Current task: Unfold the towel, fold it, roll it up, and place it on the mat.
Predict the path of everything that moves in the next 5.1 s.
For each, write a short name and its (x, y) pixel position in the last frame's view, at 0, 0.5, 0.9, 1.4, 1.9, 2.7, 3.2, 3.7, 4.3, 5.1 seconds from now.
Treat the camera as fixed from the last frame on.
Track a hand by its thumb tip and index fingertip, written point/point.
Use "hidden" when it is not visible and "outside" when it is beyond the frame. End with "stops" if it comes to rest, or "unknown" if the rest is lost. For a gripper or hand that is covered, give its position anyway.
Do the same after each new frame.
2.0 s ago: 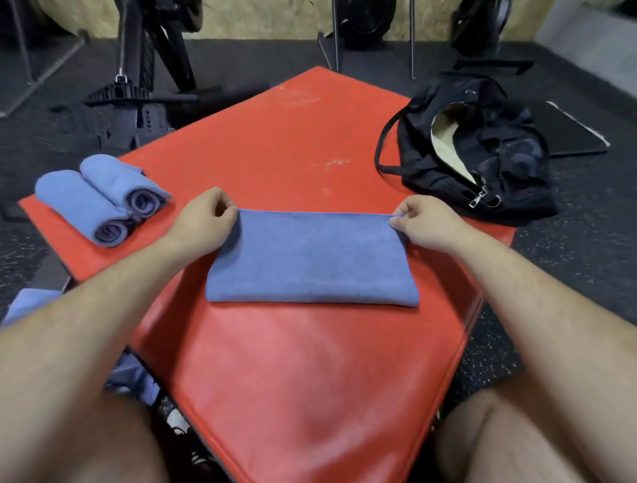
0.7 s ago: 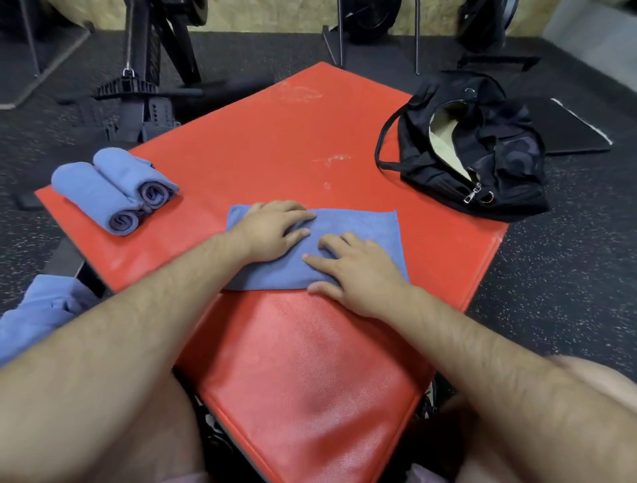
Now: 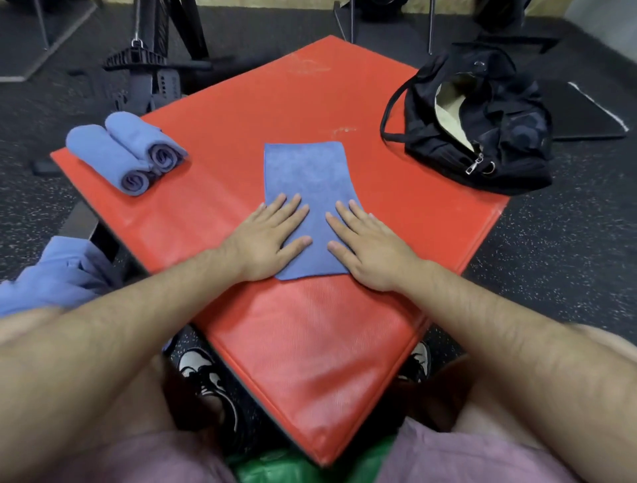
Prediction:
blue microfiber towel: (312, 207) (313, 219) (311, 217) (311, 207) (312, 209) (310, 210) (313, 218) (316, 231) (316, 222) (327, 226)
left hand: (305, 240)/(303, 205) (289, 290)/(288, 273) (279, 278)/(274, 271) (269, 244)/(271, 247) (273, 248)/(277, 242) (273, 239)/(277, 234) (270, 236)/(267, 232) (275, 240)/(265, 244) (290, 241)/(286, 218) (314, 246)/(319, 198)
right hand: (332, 245)/(329, 213) (344, 285)/(336, 275) (354, 280)/(341, 273) (353, 255)/(348, 257) (355, 254)/(350, 251) (358, 246)/(354, 246) (359, 242)/(349, 237) (360, 239)/(367, 248) (355, 247)/(347, 221) (349, 240)/(342, 211)

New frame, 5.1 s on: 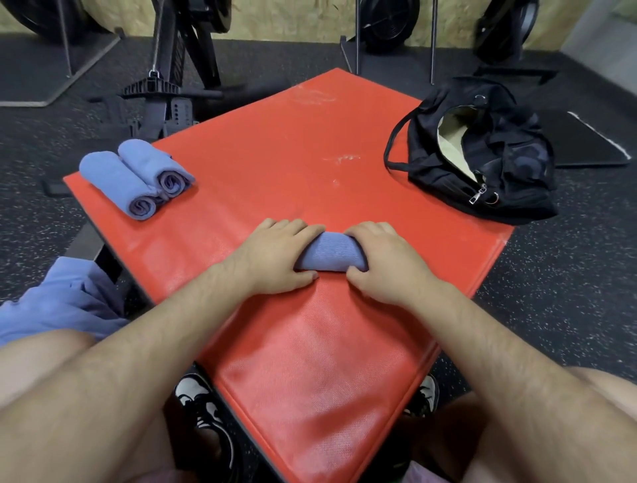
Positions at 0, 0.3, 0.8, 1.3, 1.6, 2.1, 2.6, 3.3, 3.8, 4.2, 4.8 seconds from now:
blue microfiber towel: (330, 252) (331, 197) (255, 122) (197, 149) (197, 160) (191, 156) (170, 142) (186, 155) stops
blue microfiber towel: hidden hidden hidden hidden hidden hidden hidden (23, 376) (6, 376) outside outside
left hand: (317, 273)/(322, 224) (321, 225)/(311, 175) (249, 176)/(238, 113) (149, 174)/(136, 157) (157, 178)/(146, 155) (156, 182)/(146, 159) (112, 172)/(112, 147) outside outside outside outside
right hand: (351, 268)/(346, 238) (333, 222)/(339, 197) (217, 150)/(252, 121) (175, 151)/(189, 128) (181, 155)/(185, 142) (167, 154)/(179, 158) (129, 151)/(131, 144) outside (21, 335)/(17, 334) outside outside

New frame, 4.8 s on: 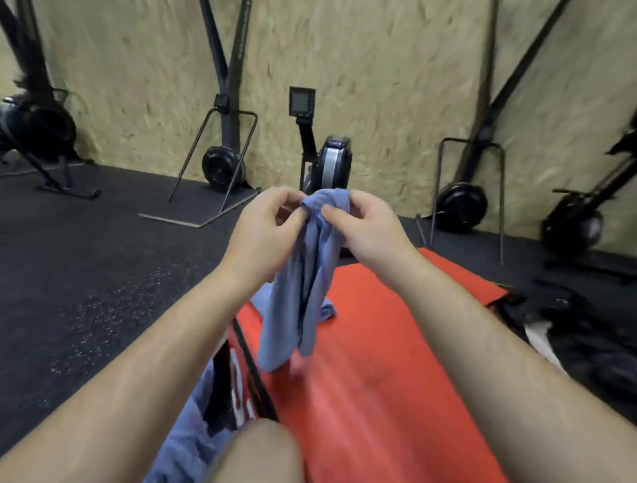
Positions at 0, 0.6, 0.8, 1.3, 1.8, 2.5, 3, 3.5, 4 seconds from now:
blue microfiber towel: (304, 279) (453, 412) (456, 415) (457, 382) (460, 400) (468, 391) (464, 387) (459, 391) (462, 395)
left hand: (303, 208)/(311, 209) (423, 399)/(424, 381) (432, 390)/(436, 389) (431, 325)/(426, 318) (449, 408)/(449, 415) (451, 347)/(455, 346) (444, 344)/(448, 348) (442, 330)/(446, 336) (459, 346)/(450, 348)
right hand: (327, 213)/(322, 210) (486, 423)/(503, 422) (468, 380)/(492, 403) (504, 362)/(496, 370) (483, 407)/(495, 410) (477, 351)/(475, 354) (493, 353)/(480, 353) (446, 356)/(460, 362) (458, 352)/(459, 360)

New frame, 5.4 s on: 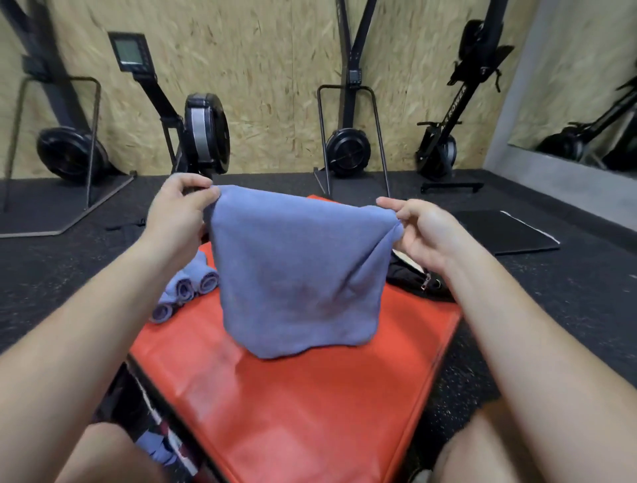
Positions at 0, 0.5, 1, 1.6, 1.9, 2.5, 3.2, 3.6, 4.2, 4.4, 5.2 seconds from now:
blue microfiber towel: (302, 269) (294, 235) (305, 230) (293, 267) (301, 185) (304, 315) (302, 334) (302, 354) (307, 371) (308, 374) (304, 367)
left hand: (219, 190)/(210, 183) (190, 133)/(208, 98) (178, 135)/(181, 114) (212, 148)/(211, 150) (213, 127)/(209, 133) (230, 354)/(230, 362) (252, 376)/(250, 379) (278, 370)/(274, 370) (263, 297)/(267, 297) (267, 297)/(265, 294) (252, 291)/(247, 290)
right hand: (397, 221)/(378, 207) (429, 142)/(404, 131) (434, 146)/(419, 134) (385, 170)/(383, 158) (396, 145)/(389, 143) (376, 352)/(380, 343) (359, 371)/(363, 374) (333, 373)/(336, 369) (349, 296)/(347, 292) (348, 295)/(351, 290) (347, 287)/(348, 287)

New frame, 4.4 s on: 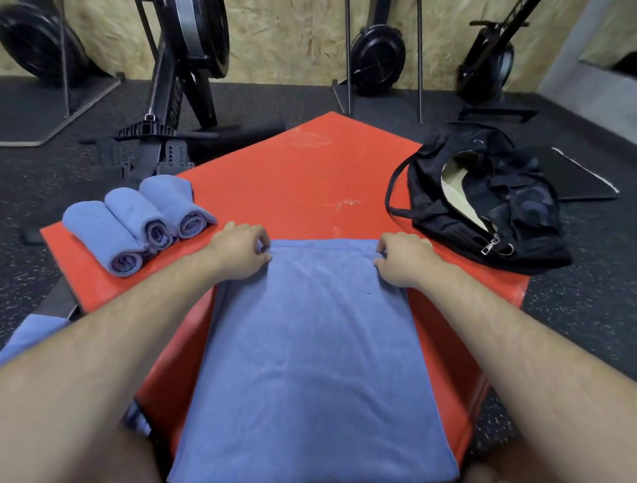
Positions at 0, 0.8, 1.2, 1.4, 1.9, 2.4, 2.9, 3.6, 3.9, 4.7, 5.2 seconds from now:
blue microfiber towel: (318, 354) (315, 347) (311, 340) (312, 341) (312, 334) (316, 281) (346, 244) (331, 140) (318, 281) (315, 307) (311, 291)
left hand: (269, 253)/(267, 248) (249, 243)/(243, 243) (235, 240)/(232, 241) (234, 240)/(234, 239) (236, 223)/(227, 227) (168, 127)/(159, 134) unknown
right hand: (378, 258)/(382, 250) (377, 247)/(379, 247) (369, 241)/(375, 240) (372, 239)/(375, 239) (380, 227)/(387, 229) (474, 142)/(466, 139) outside (520, 95)/(504, 99) (441, 297)/(436, 301) (410, 265)/(407, 271) (392, 251)/(388, 256)

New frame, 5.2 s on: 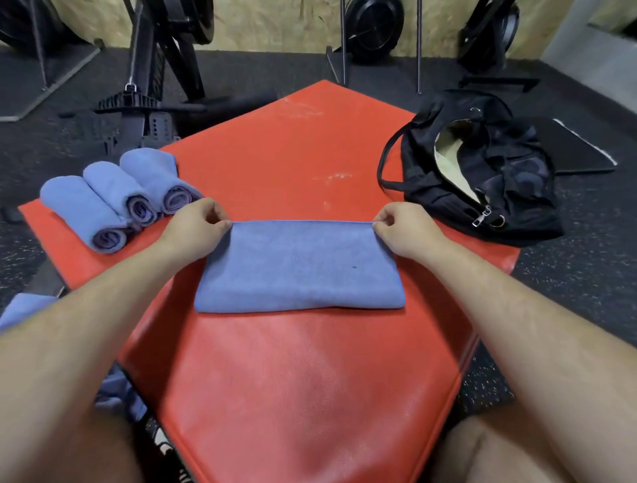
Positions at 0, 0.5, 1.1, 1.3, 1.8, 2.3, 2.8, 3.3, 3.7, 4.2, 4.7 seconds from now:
blue microfiber towel: (301, 266) (301, 266) (317, 277) (321, 281) (323, 289) (323, 290) (322, 277) (321, 274) (319, 275) (321, 284) (322, 279)
left hand: (226, 221)/(221, 224) (270, 227)/(273, 220) (283, 258)/(275, 257) (305, 287)/(298, 266) (297, 375)/(291, 359) (282, 363)/(266, 355) (275, 325)/(275, 328) (286, 342)/(278, 321) (272, 302)/(279, 307) (280, 306)/(279, 297) (284, 319)/(276, 291)
right hand: (382, 224)/(378, 230) (338, 237)/(334, 237) (334, 241)/(326, 237) (305, 280)/(304, 271) (378, 374)/(366, 354) (371, 371)/(366, 351) (374, 330)/(370, 327) (379, 331)/(368, 320) (374, 307)/(365, 307) (377, 313)/(369, 300) (372, 320)/(368, 293)

